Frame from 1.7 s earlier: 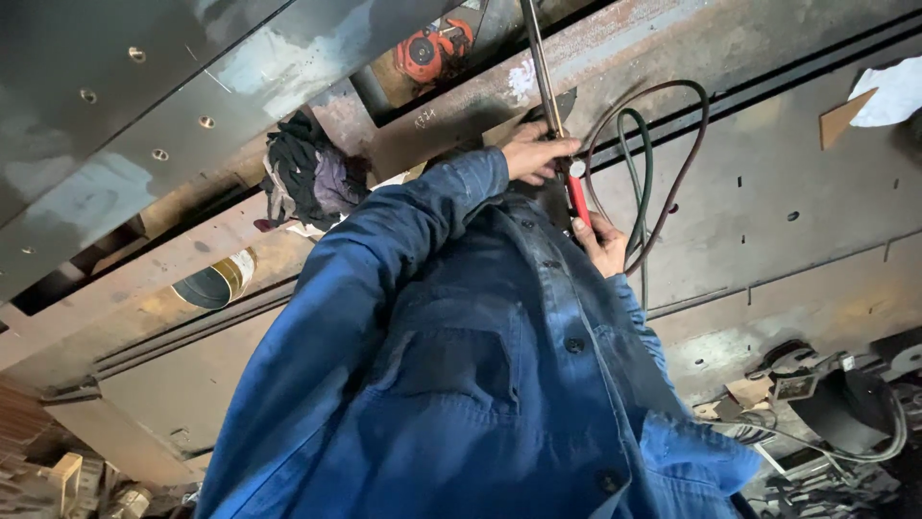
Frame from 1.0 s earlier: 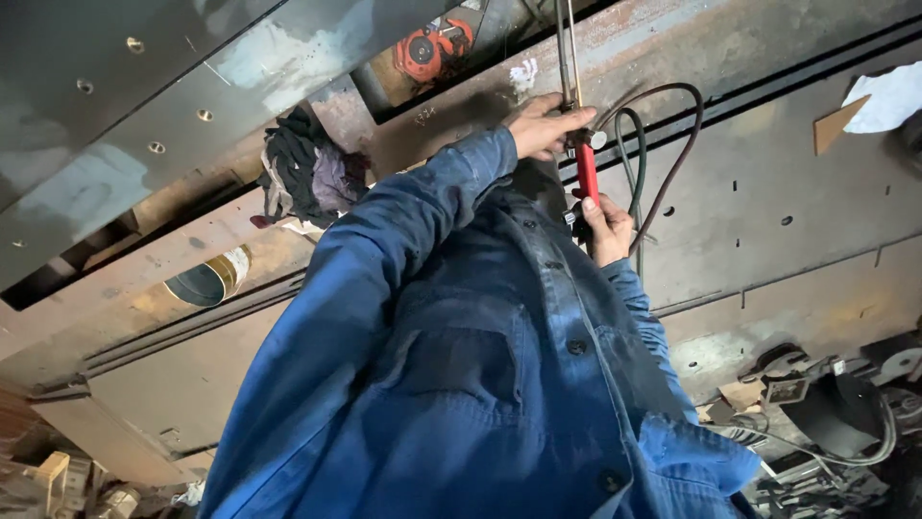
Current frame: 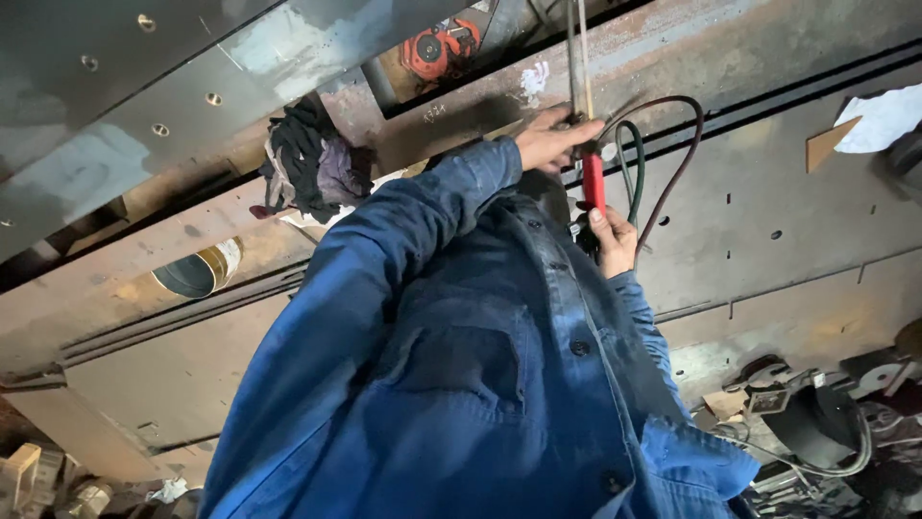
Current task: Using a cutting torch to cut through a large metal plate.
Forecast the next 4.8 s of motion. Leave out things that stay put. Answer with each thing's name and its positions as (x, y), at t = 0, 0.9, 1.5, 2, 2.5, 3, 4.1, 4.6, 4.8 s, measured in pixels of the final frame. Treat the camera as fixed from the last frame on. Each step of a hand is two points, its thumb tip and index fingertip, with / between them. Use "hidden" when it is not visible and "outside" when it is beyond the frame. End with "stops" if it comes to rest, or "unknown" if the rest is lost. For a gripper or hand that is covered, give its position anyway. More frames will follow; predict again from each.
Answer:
red-handled cutting torch with hoses: (592, 176) (558, 186) (569, 187) (559, 192) (552, 203) (553, 206) (566, 208) (571, 200) (570, 200)
left hand: (598, 123)/(565, 109) (545, 136)/(525, 130) (562, 133)/(545, 131) (554, 135)/(533, 134) (546, 142)/(528, 144) (545, 158)/(531, 150) (557, 159)/(548, 151) (563, 142)/(554, 141) (563, 143)/(551, 140)
right hand: (595, 212)/(586, 216) (568, 216)/(561, 222) (573, 221)/(567, 228) (561, 222)/(557, 224) (552, 227)/(562, 213) (553, 231)/(565, 217) (562, 230)/(571, 221) (570, 221)/(573, 216) (569, 221)/(573, 216)

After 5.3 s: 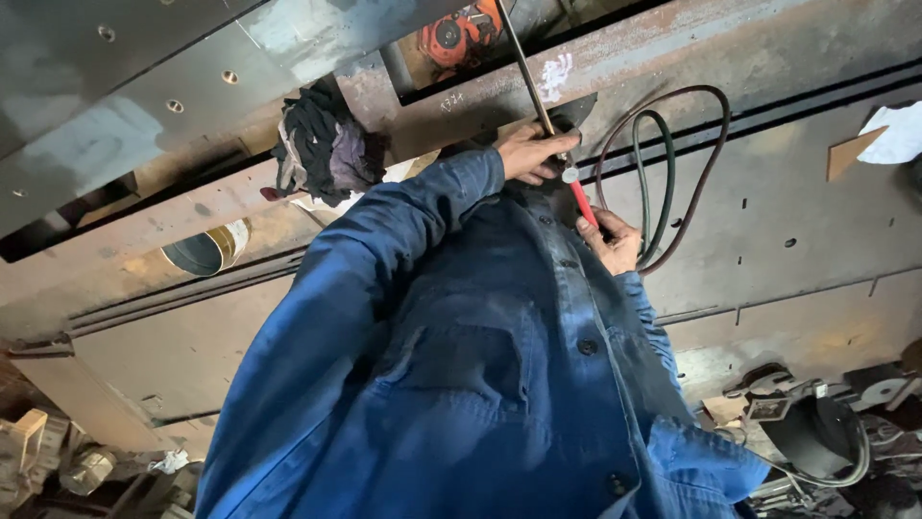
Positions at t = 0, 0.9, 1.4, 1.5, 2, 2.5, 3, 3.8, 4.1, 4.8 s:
red-handled cutting torch with hoses: (581, 198) (661, 173) (676, 193) (657, 202) (609, 210) (603, 216) (688, 181) (847, 72) outside outside
left hand: (572, 141)/(555, 137) (553, 141)/(542, 143) (474, 171)/(460, 169) (469, 177)/(458, 177) (463, 180)/(452, 179) (457, 185)/(449, 184) (447, 189)/(428, 187) (435, 187)/(436, 181) (426, 232)/(435, 227) (542, 211)/(548, 186)
right hand: (577, 221)/(583, 212) (654, 204)/(642, 204) (666, 230)/(654, 235) (651, 235)/(635, 236) (613, 242)/(611, 252) (603, 247)/(602, 249) (679, 212)/(643, 204) (852, 92)/(807, 72) outside/(901, 59) outside

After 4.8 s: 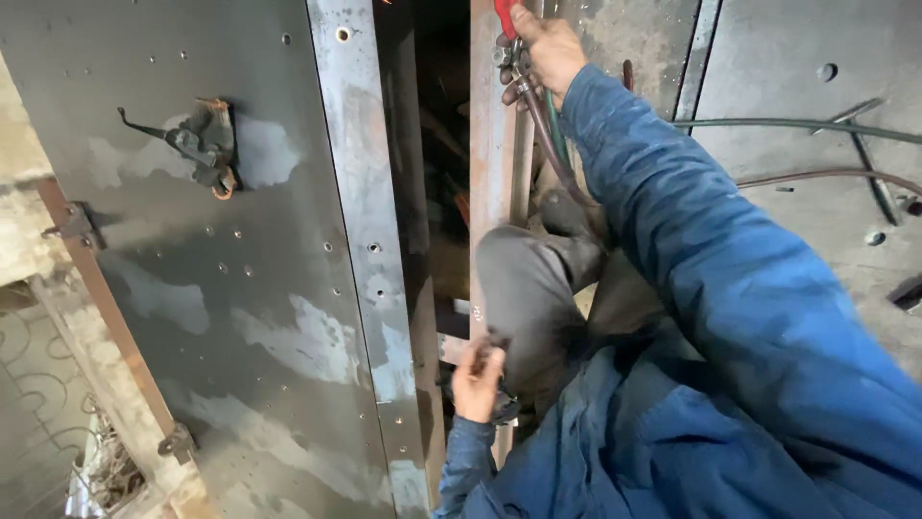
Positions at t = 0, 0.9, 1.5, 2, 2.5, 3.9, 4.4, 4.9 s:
red-handled cutting torch with hoses: (506, 14) (495, 46) (490, 43) (496, 54) (494, 49) (496, 87) (503, 70) (507, 122)
left hand: (499, 359)/(488, 340) (565, 274)/(577, 221) (593, 289)/(625, 255) (594, 297)/(626, 261) (595, 290)/(624, 257) (608, 308)/(633, 271) (594, 309)/(626, 276) (590, 310)/(621, 281)
right hand: (518, 8)/(503, 44) (512, 64)/(505, 74) (506, 64)/(500, 72) (507, 72)/(501, 80) (504, 65)/(500, 69) (509, 107)/(503, 114) (511, 85)/(508, 90) (523, 144)/(513, 149)

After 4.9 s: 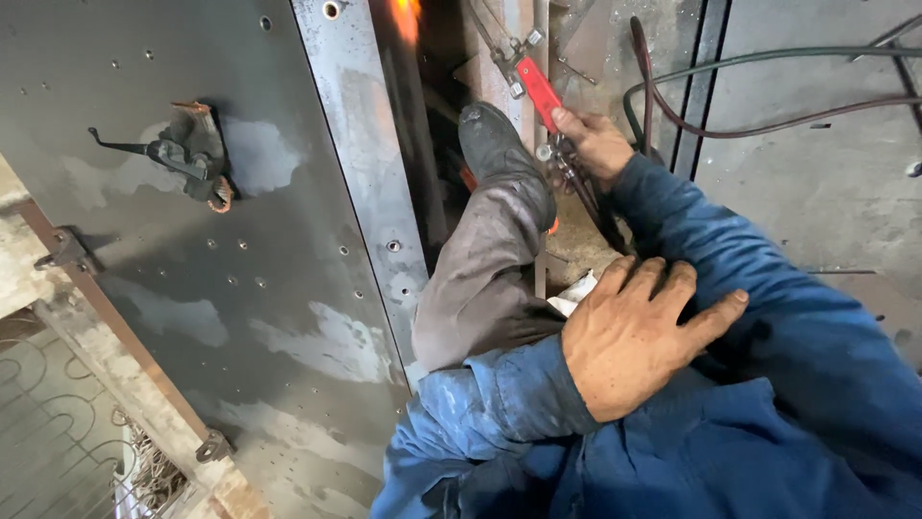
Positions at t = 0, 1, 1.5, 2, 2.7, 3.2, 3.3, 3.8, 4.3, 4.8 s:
red-handled cutting torch with hoses: (537, 89) (535, 86) (540, 117) (527, 60) (544, 144) (527, 48) (530, 53) (542, 117) (525, 64) (528, 95)
right hand: (559, 114)/(545, 120) (561, 113)/(548, 121) (567, 144)/(551, 147) (554, 85)/(533, 99) (572, 166)/(562, 181) (538, 48)/(522, 56) (546, 64)/(534, 79) (567, 141)/(556, 156) (540, 78)/(529, 76) (547, 116)/(533, 121)

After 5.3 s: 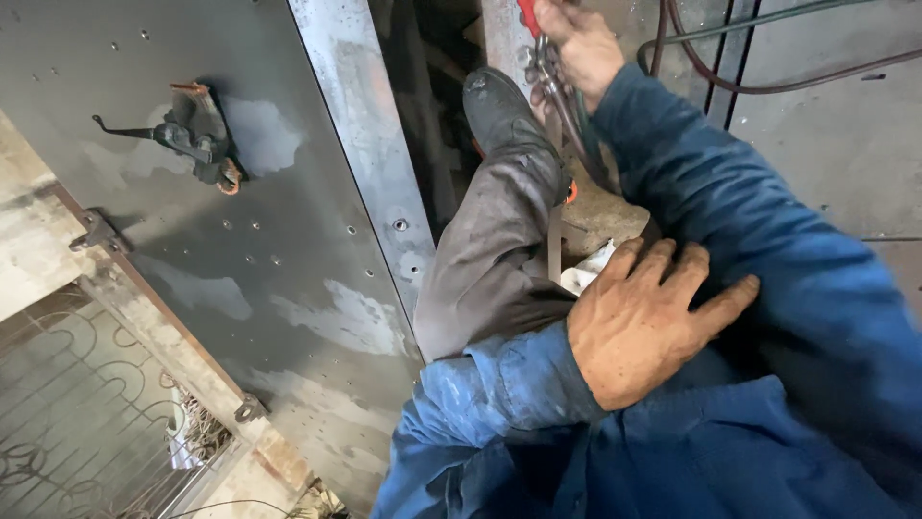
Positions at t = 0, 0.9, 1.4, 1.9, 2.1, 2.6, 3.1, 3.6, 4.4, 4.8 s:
red-handled cutting torch with hoses: (529, 16) (553, 117) (563, 148) (544, 81) (554, 108) (564, 145) (571, 165) (558, 95) (584, 168) (573, 149)
left hand: (714, 309)/(748, 270) (716, 311)/(744, 284) (710, 316)/(739, 283) (700, 318)/(732, 286) (699, 318)/(731, 285) (704, 325)/(735, 294) (710, 337)/(740, 300) (725, 339)/(754, 304) (720, 339)/(736, 306) (710, 342)/(734, 310)
right hand: (543, 7)/(527, 14) (578, 147)/(560, 153) (591, 167)/(578, 181) (565, 105)/(553, 112) (580, 135)/(575, 144) (591, 167)/(576, 179) (597, 182)/(581, 192) (575, 112)/(562, 115) (615, 189)/(598, 193) (599, 169)/(590, 181)

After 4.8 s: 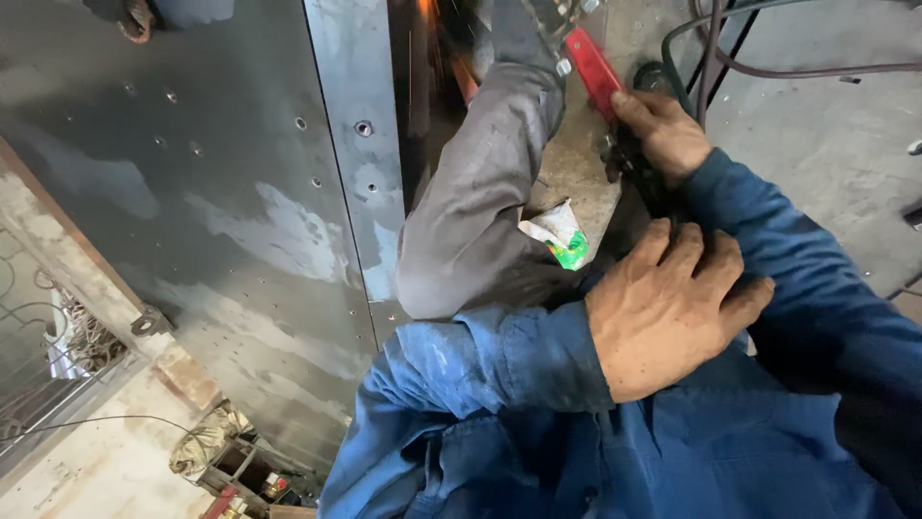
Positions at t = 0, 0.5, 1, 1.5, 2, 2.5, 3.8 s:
red-handled cutting torch with hoses: (594, 69) (600, 85) (614, 102) (600, 70) (623, 110) outside outside
left hand: (728, 299)/(766, 268) (729, 305)/(763, 268) (725, 299)/(747, 264) (723, 299)/(749, 265) (723, 301)/(738, 266) (726, 301)/(759, 263) (742, 256)/(783, 211)
right hand: (619, 98)/(600, 114) (628, 111)/(617, 123) (647, 130)/(628, 131) (629, 99)/(619, 112) (657, 138)/(642, 141) outside/(608, 5) outside

